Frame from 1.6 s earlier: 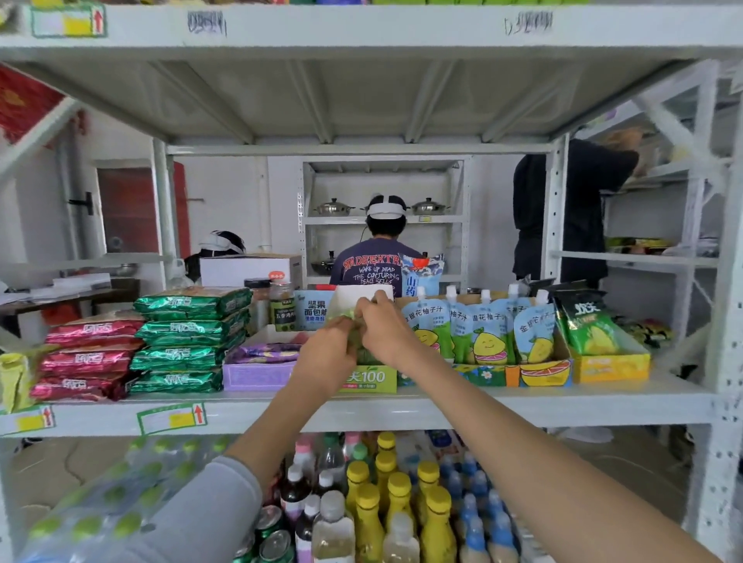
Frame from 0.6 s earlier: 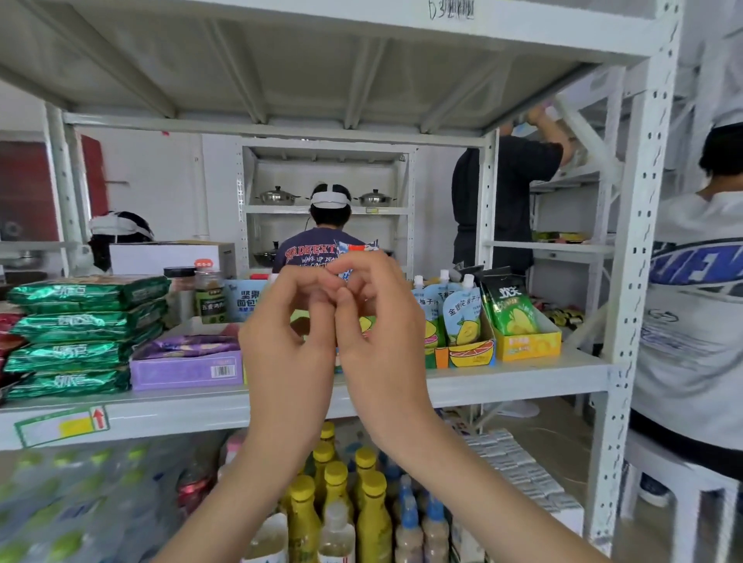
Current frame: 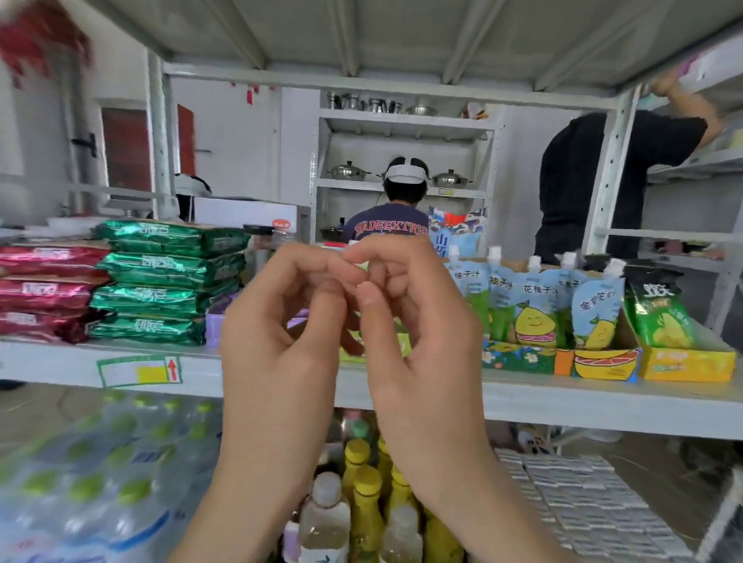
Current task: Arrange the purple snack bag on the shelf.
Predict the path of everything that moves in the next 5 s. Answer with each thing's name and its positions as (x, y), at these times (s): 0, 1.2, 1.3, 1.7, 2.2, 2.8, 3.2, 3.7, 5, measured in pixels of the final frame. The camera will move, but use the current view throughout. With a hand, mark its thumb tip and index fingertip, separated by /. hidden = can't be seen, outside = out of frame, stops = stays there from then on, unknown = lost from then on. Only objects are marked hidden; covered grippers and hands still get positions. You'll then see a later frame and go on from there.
bunch of purple snack packets: (263, 301) (263, 301) (263, 301) (263, 301) (265, 304) (264, 281) (269, 244) (306, 306) (311, 326)
left hand: (336, 288)/(361, 287) (205, 301)/(233, 290) (203, 302)/(230, 294) (200, 321)/(228, 313) (166, 329)/(191, 321) (131, 338)/(161, 328) (187, 295)/(199, 297) (287, 295)/(293, 322) (253, 314)/(274, 326)
right hand: (366, 290)/(347, 264) (363, 272)/(357, 277) (350, 278)/(344, 284) (276, 294)/(269, 281) (268, 322)/(266, 296) (257, 269)/(270, 267) (268, 216)/(281, 240) (304, 281)/(300, 277) (309, 303)/(314, 303)

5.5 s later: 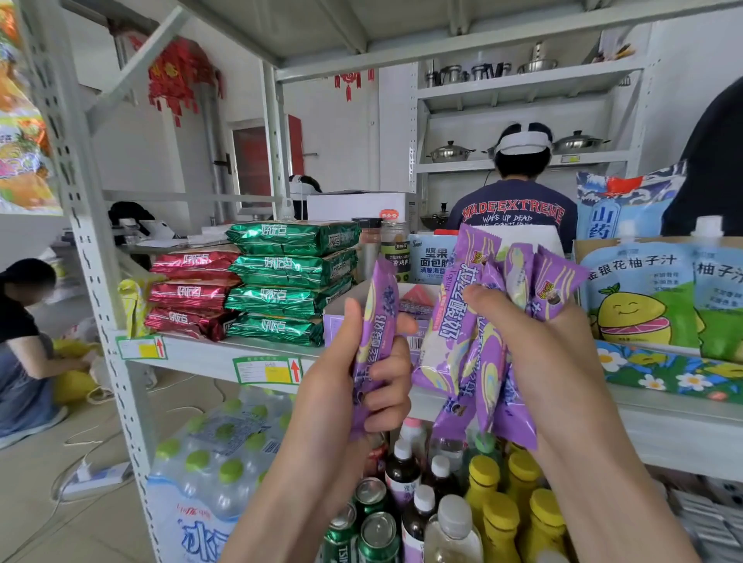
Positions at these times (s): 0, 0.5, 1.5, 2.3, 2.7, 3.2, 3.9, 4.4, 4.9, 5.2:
bunch of purple snack packets: (476, 337) (475, 334) (479, 331) (431, 371) (453, 358) (454, 357) (457, 351) (392, 331) (420, 342) (408, 353)
left hand: (352, 302)/(417, 327) (354, 300)/(407, 334) (351, 304)/(386, 344) (376, 297)/(427, 321) (372, 304)/(410, 334) (357, 318)/(382, 340) (480, 364)/(450, 385) (400, 327)/(407, 354) (393, 318)/(413, 356) (322, 300)/(394, 312)

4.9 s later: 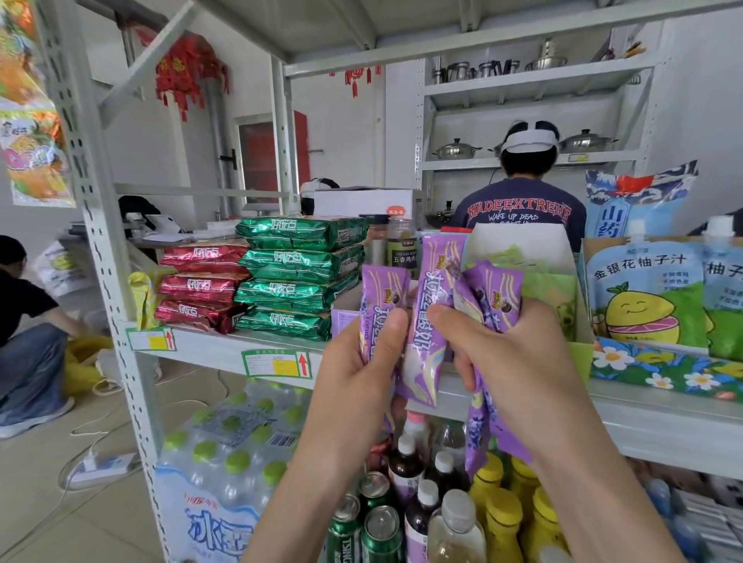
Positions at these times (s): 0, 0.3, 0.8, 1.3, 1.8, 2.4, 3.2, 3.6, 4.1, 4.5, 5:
bunch of purple snack packets: (430, 337) (417, 348) (423, 344) (430, 343) (463, 348) (427, 338) (431, 345) (423, 352) (410, 344) (456, 346) (407, 343)
left hand: (403, 312)/(422, 351) (333, 294)/(403, 307) (408, 309)/(438, 353) (439, 331)/(439, 347) (457, 368)/(460, 373) (422, 332)/(433, 379) (408, 320)/(423, 321) (413, 321)/(449, 350) (452, 358)/(444, 358) (464, 353)/(457, 365) (408, 324)/(425, 334)
right hand: (438, 308)/(477, 355) (420, 321)/(467, 369) (408, 316)/(443, 361) (486, 267)/(457, 305) (497, 270)/(489, 284) (440, 289)/(462, 353) (451, 299)/(475, 346) (428, 290)/(437, 353) (516, 259)/(464, 286) (465, 283)/(458, 302) (421, 301)/(439, 343)

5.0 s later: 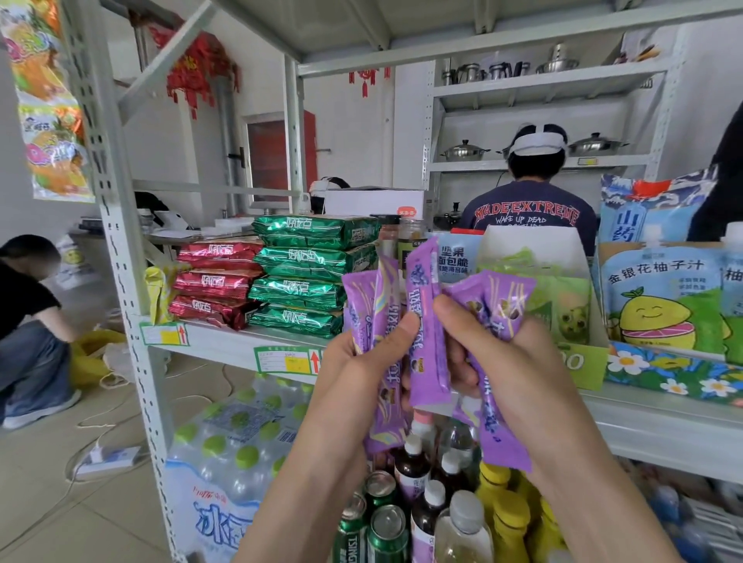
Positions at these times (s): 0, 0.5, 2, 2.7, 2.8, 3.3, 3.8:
bunch of purple snack packets: (424, 342) (421, 335) (446, 344) (444, 348) (443, 348) (475, 339) (494, 342)
left hand: (426, 324)/(441, 334) (420, 324)/(418, 359) (451, 336)/(457, 367) (452, 354)/(459, 333) (452, 356)/(458, 329) (509, 383)/(483, 345) (517, 392)/(499, 350)
right hand: (438, 301)/(457, 343) (436, 307)/(445, 322) (498, 270)/(489, 292) (497, 286)/(470, 318) (501, 294)/(473, 307) (512, 283)/(512, 316) (501, 305)/(510, 336)

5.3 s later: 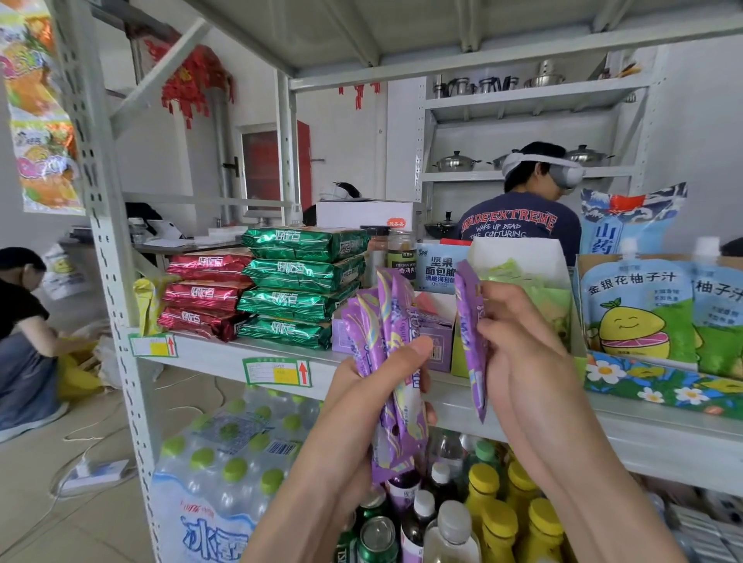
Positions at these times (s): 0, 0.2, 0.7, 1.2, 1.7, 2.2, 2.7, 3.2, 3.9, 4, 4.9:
bunch of purple snack packets: (389, 371) (381, 369) (381, 369) (372, 356) (379, 381) (374, 400) (354, 409) (354, 380) (290, 342) (292, 341) (322, 350)
single purple snack packet: (470, 337) (457, 334) (453, 319) (382, 497) hidden hidden hidden hidden hidden hidden hidden
small bunch of purple snack packets: hidden hidden hidden hidden hidden hidden hidden hidden (387, 316) (384, 313) (420, 344)
left hand: (435, 351)/(424, 352) (419, 337)/(420, 351) (414, 334)/(411, 351) (401, 319)/(423, 337) (415, 368)/(411, 386) (406, 392)/(400, 424) (389, 406)/(387, 423) (387, 379)/(395, 382) (321, 320)/(315, 342) (326, 320)/(318, 345) (353, 327)/(354, 350)
right hand: (473, 315)/(457, 296) (463, 319)/(457, 292) (463, 321)/(455, 300) (436, 327)/(457, 344) (415, 377)/(414, 408) (408, 400)/(407, 437) (379, 417)/(381, 426) (382, 390)/(382, 393) (394, 326)/(418, 324) (389, 326)/(408, 318) (397, 308)/(391, 311)

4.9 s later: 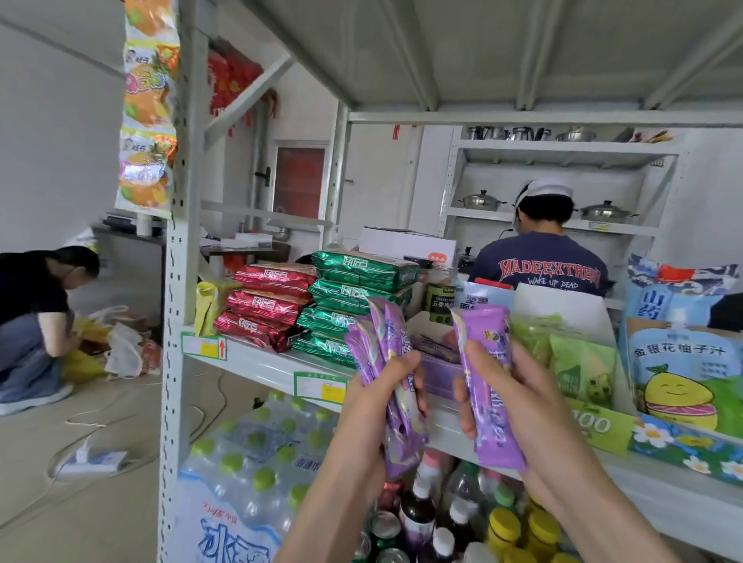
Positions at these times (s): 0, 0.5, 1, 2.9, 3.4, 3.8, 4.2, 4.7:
bunch of purple snack packets: (389, 377) (473, 391) (511, 399) (511, 424) (500, 421) (491, 418) (517, 444) (534, 458)
small bunch of purple snack packets: (489, 385) (550, 412) (587, 407) (617, 377) (563, 409) (639, 409) (607, 469) (580, 480)
left hand: (422, 359)/(418, 381) (499, 363)/(502, 401) (559, 390)/(552, 400) (556, 383)/(548, 389) unknown
right hand: (471, 349)/(460, 349) (539, 371)/(524, 357) (575, 364)/(579, 365) (613, 381)/(621, 360) (545, 425)/(527, 431) (619, 371)/(599, 331) (627, 357)/(574, 371) (604, 375)/(578, 390)

